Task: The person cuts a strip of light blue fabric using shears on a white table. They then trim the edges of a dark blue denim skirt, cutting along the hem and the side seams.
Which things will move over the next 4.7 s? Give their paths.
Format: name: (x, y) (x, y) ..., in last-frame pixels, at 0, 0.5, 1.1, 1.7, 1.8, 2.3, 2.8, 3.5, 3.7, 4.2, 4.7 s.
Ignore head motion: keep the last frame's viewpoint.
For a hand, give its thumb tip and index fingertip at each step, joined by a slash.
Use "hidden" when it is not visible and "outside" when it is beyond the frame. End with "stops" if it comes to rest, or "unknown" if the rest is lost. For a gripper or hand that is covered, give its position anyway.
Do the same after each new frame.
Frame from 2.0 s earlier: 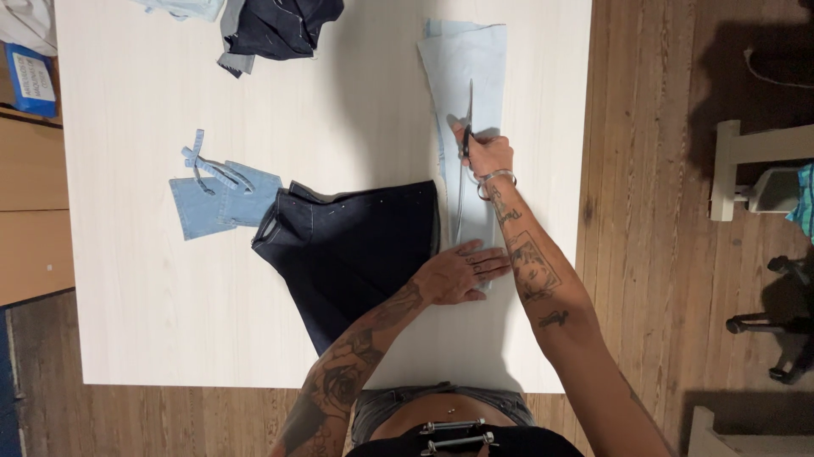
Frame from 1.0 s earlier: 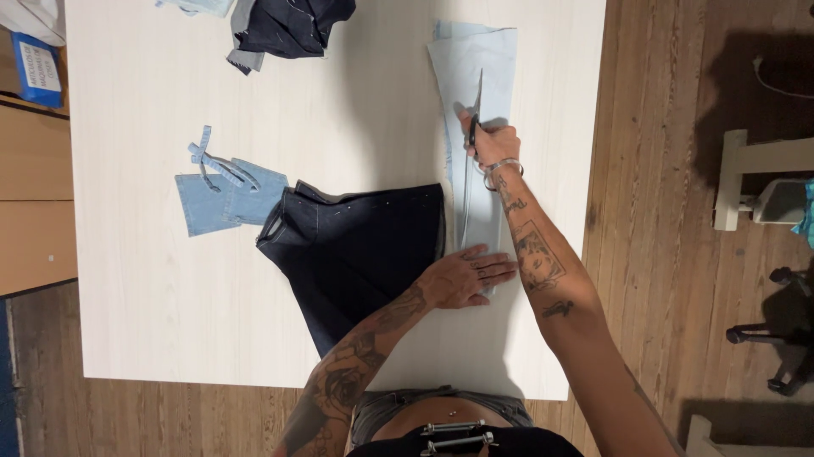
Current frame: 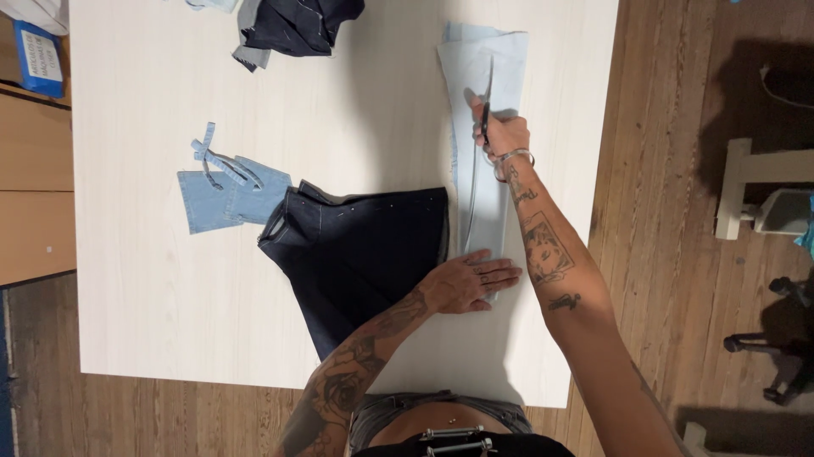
black-handled metal shears: (487, 102) (490, 93) (491, 84) (490, 74) (492, 67) (493, 54) (612, 78) (456, 319) (535, 344) (700, 388) (702, 316)
straight light blue fabric strip: (490, 194) (490, 186) (492, 180) (491, 173) (493, 173) (495, 169) (490, 196) stops
tapered light blue fabric offcut: (462, 114) (462, 114) (462, 114) (462, 114) (462, 114) (462, 114) (470, 127) (429, 110) stops
left hand: (496, 310)/(519, 281) (495, 310)/(519, 282) (495, 312)/(519, 282) (494, 310)/(519, 281) (494, 311)/(518, 282) (496, 310)/(520, 281) (481, 232)/(486, 204) (432, 212)/(444, 182) (441, 275)/(455, 249) (496, 386)/(474, 361) (495, 346)/(469, 330)
right hand: (468, 101)/(474, 133) (471, 89)/(476, 125) (470, 80)/(477, 114) (471, 69)/(478, 103) (473, 64)/(477, 101) (473, 53)/(480, 87) (583, 84)/(577, 95) (437, 336)/(464, 316) (521, 343)/(533, 344) (683, 392)/(680, 384) (696, 336)/(704, 333)

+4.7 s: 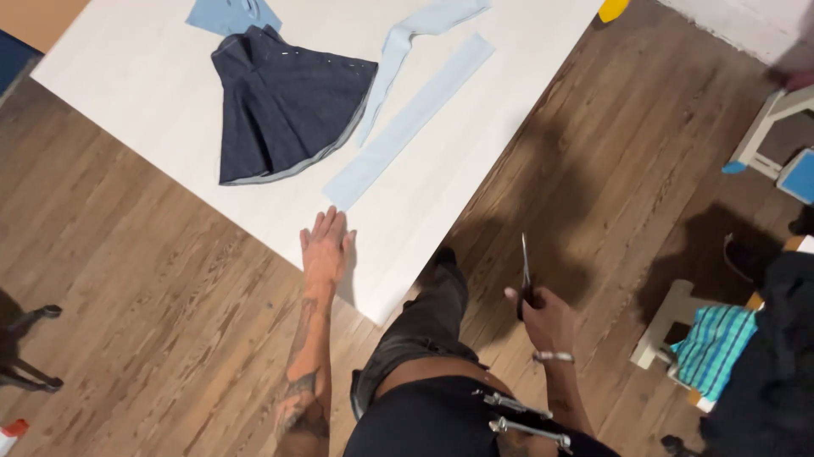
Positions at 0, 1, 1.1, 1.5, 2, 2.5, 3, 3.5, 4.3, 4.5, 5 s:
black-handled metal shears: (527, 283) (501, 34) (520, 23) (553, 74) (536, 77) (530, 68) (536, 69) (538, 56) (537, 55) (534, 63) (531, 54)
straight light blue fabric strip: (410, 122) (410, 122) (410, 122) (410, 122) (410, 122) (410, 122) (430, 126) stops
left hand: (354, 233)/(343, 212) (421, 210)/(398, 198) (434, 196)/(411, 184) (510, 128)/(493, 111) (504, 80)/(495, 46) (503, 87)/(498, 88) (492, 60)/(504, 73) (493, 64)/(499, 81) (499, 62)/(500, 82) stops
right hand: (512, 294)/(524, 303) (512, 56)/(515, 31) (520, 52)/(534, 41) (551, 81)/(564, 105) (532, 82)/(547, 104) (524, 77)/(540, 90) (536, 76)/(553, 89) (532, 66)/(549, 79) (530, 66)/(550, 79) (531, 74)/(551, 85) (525, 65)/(546, 77)

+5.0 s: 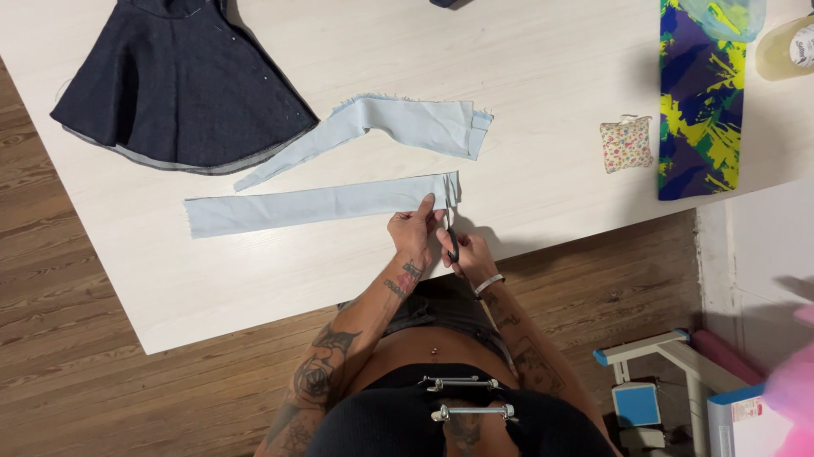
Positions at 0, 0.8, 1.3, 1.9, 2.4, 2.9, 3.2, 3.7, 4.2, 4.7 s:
black-handled metal shears: (450, 223) (449, 216) (449, 214) (463, 212) (530, 206) (500, 229) (487, 283) (472, 271) (471, 269) (457, 275)
straight light blue fabric strip: (323, 203) (320, 205) (319, 204) (314, 205) (318, 207) (325, 206) (335, 227) (355, 245) (357, 251) (368, 263)
small light blue fabric scrap: hidden (454, 187) (454, 187) (459, 191) (508, 185) stops
left hand: (433, 195)/(420, 212) (435, 197)/(423, 214) (438, 196)/(425, 214) (431, 199)/(425, 213) (370, 237)/(375, 224) (422, 192)/(441, 180) (431, 246)/(454, 240) (426, 252)/(450, 250) (425, 260)/(448, 262) (429, 276)/(451, 279)
right hand: (435, 230)/(442, 256) (433, 223)/(443, 247) (433, 221)/(441, 246) (449, 214)/(451, 239) (510, 229)/(522, 229) (514, 249)/(524, 221) (502, 303)/(510, 273) (483, 291)/(499, 269) (485, 289)/(499, 263) (472, 295)/(484, 268)

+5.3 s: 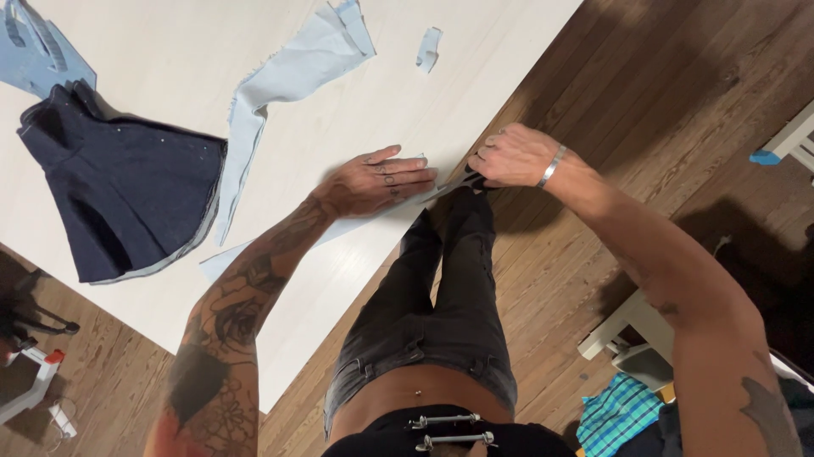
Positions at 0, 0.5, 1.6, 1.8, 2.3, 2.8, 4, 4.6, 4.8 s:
black-handled metal shears: (458, 183) (457, 188) (450, 192) (448, 192) (448, 193) (436, 196) (430, 202) (421, 206) (411, 210)
right hand: (482, 184)/(485, 162) (484, 192)/(478, 163) (475, 193)/(476, 170) (473, 196)/(472, 171) (475, 197)/(475, 171) (459, 192)/(465, 178) (454, 209)/(454, 187) (449, 215)/(443, 192) (441, 221)/(435, 197)

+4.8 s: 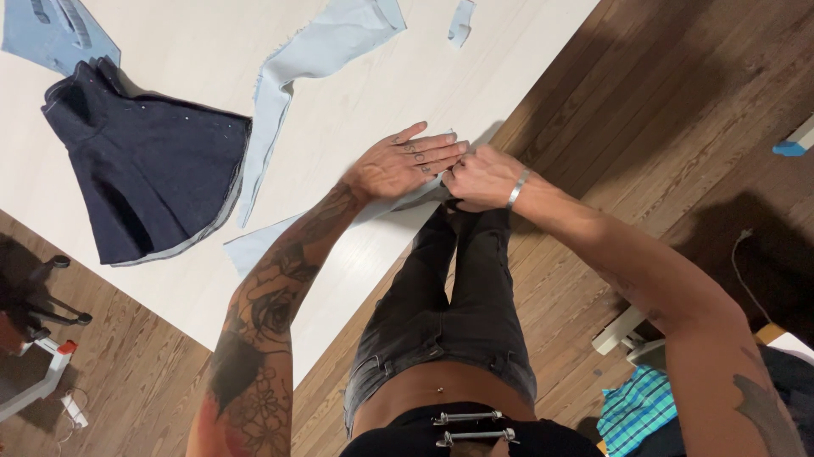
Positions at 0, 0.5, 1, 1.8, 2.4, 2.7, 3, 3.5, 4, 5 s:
black-handled metal shears: (432, 193) (424, 199) (447, 198) (470, 181) (466, 182) (461, 182) (462, 183) (447, 192) (439, 197) (425, 207)
straight light blue fabric strip: (370, 211) (368, 213) (355, 235) (415, 203) (456, 156) (457, 152) (458, 152) (460, 150) stops
left hand: (440, 178)/(464, 159) (440, 177)/(462, 158) (415, 193)/(442, 171) (418, 201)/(445, 177) (427, 198)/(453, 181) stops
right hand: (463, 204)/(457, 180) (447, 191)/(448, 180) (466, 195)/(471, 181) (493, 184)/(497, 161) (490, 197)/(494, 169) (479, 192)/(490, 170) (487, 190)/(495, 171) (471, 195)/(476, 176) (464, 204)/(469, 183) (450, 205)/(456, 190)

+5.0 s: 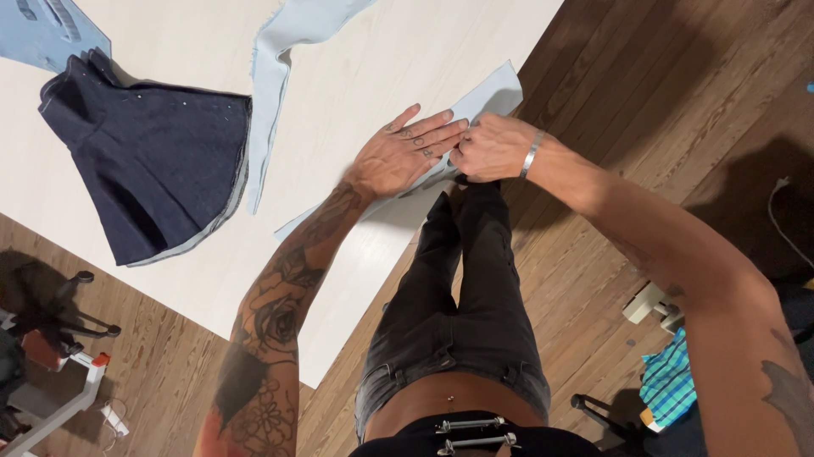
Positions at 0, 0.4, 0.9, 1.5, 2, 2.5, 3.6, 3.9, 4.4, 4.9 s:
black-handled metal shears: (439, 176) (436, 178) (455, 169) (456, 169) (440, 182) (439, 184) (422, 200) (422, 199) (420, 200) (414, 205)
straight light blue fabric strip: (477, 102) (477, 105) (456, 131) (460, 122) (457, 123) (459, 121) stops
left hand: (441, 161)/(466, 138) (442, 161)/(466, 136) (428, 181)/(452, 159) (424, 172)/(450, 146) (426, 178)/(451, 155) (428, 177)/(452, 155) (428, 177)/(449, 154) (427, 177)/(448, 154) (428, 175)/(449, 154) (428, 173)/(442, 155)
right hand: (465, 172)/(471, 155) (459, 166)/(467, 158) (473, 167)/(487, 150) (478, 174)/(504, 144) (459, 192)/(477, 162) (456, 196)/(480, 166) (450, 192)/(451, 179) (452, 194)/(452, 176) (444, 196)/(452, 179) (442, 210)/(438, 185)

